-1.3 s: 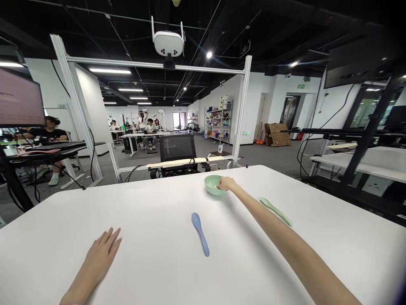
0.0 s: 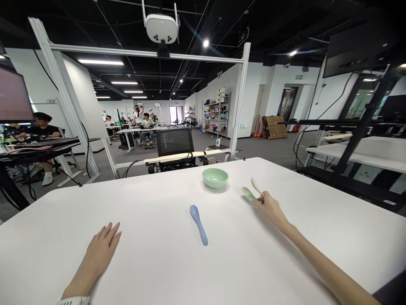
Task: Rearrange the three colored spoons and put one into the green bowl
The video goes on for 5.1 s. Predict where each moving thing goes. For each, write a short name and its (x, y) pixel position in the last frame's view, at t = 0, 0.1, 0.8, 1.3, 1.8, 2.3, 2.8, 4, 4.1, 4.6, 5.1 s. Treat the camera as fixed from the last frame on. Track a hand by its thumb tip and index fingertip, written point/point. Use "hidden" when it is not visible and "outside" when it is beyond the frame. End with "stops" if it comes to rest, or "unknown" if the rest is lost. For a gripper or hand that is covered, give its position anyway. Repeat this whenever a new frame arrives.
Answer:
green spoon: (254, 201) (243, 203) (237, 209) stops
beige spoon: (259, 191) (247, 193) (239, 199) (239, 199) (239, 200) (248, 195) (268, 198) (267, 200) (267, 199) (267, 200) (262, 200)
right hand: (253, 200)/(259, 199) (242, 203)/(249, 202) (234, 208)/(240, 208) (234, 208)/(239, 209) (233, 206)/(240, 208) (244, 196)/(247, 203) (265, 197)/(267, 203) (267, 198)/(267, 200) (268, 199)/(267, 199) (267, 198)/(268, 199) (237, 195)/(232, 192)

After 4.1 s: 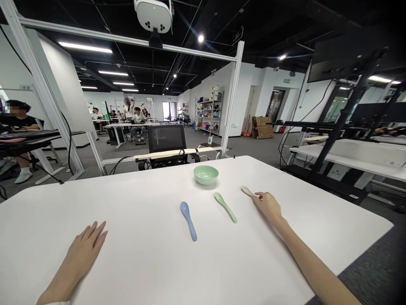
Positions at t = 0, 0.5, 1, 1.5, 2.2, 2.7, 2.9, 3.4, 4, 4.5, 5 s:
beige spoon: (254, 196) (254, 196) (250, 197) (250, 197) (250, 197) (253, 197) (250, 190) (213, 172) (211, 176) stops
right hand: (254, 195)/(254, 195) (254, 194)/(255, 195) (226, 192)/(222, 189) (226, 195)/(221, 192) (238, 190)/(234, 190) (250, 195)/(254, 201) (247, 187)/(251, 193) (214, 172)/(216, 174) (210, 172)/(211, 172) (231, 193)/(227, 190) (229, 197)/(226, 195)

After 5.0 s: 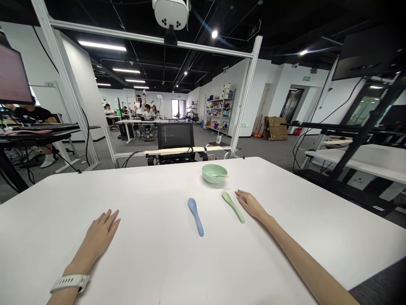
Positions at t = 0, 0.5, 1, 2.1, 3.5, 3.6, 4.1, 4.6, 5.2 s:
blue spoon: (196, 217) (196, 217) (196, 217) (196, 217) (195, 214) (204, 210) (229, 205) stops
green spoon: (233, 206) (233, 206) (233, 206) (233, 206) (187, 219) (191, 220) (196, 218) stops
beige spoon: (219, 176) (221, 176) hidden (261, 197) stops
left hand: (116, 221)/(116, 212) (116, 221)/(116, 212) (117, 222)/(116, 213) (116, 222)/(115, 212) (188, 208)/(184, 221) (188, 210)/(187, 221) (192, 208)/(192, 217) stops
right hand: (238, 197)/(233, 195) (227, 172)/(224, 173) unknown

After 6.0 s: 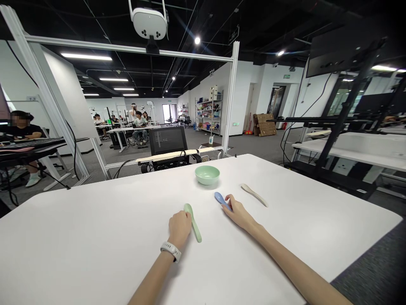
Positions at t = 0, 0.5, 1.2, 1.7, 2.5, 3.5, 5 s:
beige spoon: (254, 194) (254, 194) (254, 194) (254, 194) (254, 194) (254, 194) (211, 177)
left hand: (186, 211)/(187, 220) (194, 217)/(187, 217) (193, 215)/(187, 217) (187, 209)/(188, 221) (104, 231)/(100, 248) (107, 235)/(107, 226) (109, 236)/(108, 226)
right hand: (223, 204)/(225, 203) (223, 204)/(225, 201) (224, 204)/(225, 201) (223, 203)/(224, 200) (225, 201)/(225, 200) (232, 194)/(227, 191) (214, 173)/(213, 171)

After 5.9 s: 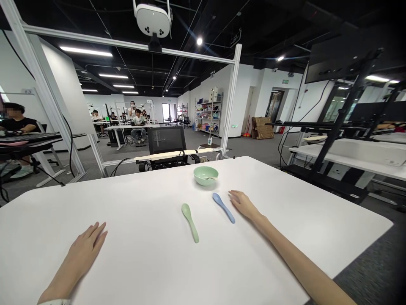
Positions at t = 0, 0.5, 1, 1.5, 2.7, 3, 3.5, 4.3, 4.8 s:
green spoon: (191, 222) (191, 222) (191, 222) (188, 218) (250, 196) stops
beige spoon: (211, 178) (210, 177) (207, 170) (173, 222) (187, 220) stops
left hand: (104, 234)/(103, 225) (103, 233)/(104, 225) (106, 230)/(108, 222) (176, 212)/(179, 232) (182, 213)/(184, 222) stops
right hand: (232, 196)/(227, 193) (209, 173)/(209, 175) (205, 171)/(202, 170) (175, 225)/(175, 223) (251, 198)/(247, 194) stops

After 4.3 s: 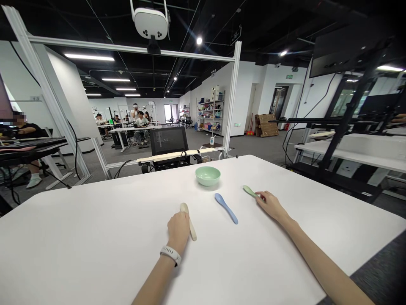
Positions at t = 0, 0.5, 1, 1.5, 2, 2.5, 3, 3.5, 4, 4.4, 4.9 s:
beige spoon: (189, 221) (189, 222) (189, 221) (188, 221) (188, 221) (188, 221) (186, 219) (211, 174) (210, 177) stops
left hand: (184, 211)/(187, 222) (184, 211)/(187, 222) (183, 211)/(185, 221) (164, 205)/(167, 221) (111, 234)/(112, 225) stops
right hand: (256, 197)/(253, 195) (256, 197)/(254, 195) (256, 196)/(254, 195) (251, 192)/(247, 190) (229, 196)/(224, 193) (229, 194)/(223, 191) (185, 224)/(185, 220) (212, 175)/(210, 178) (210, 174)/(210, 175) (219, 173)/(217, 172) (232, 200)/(228, 196)

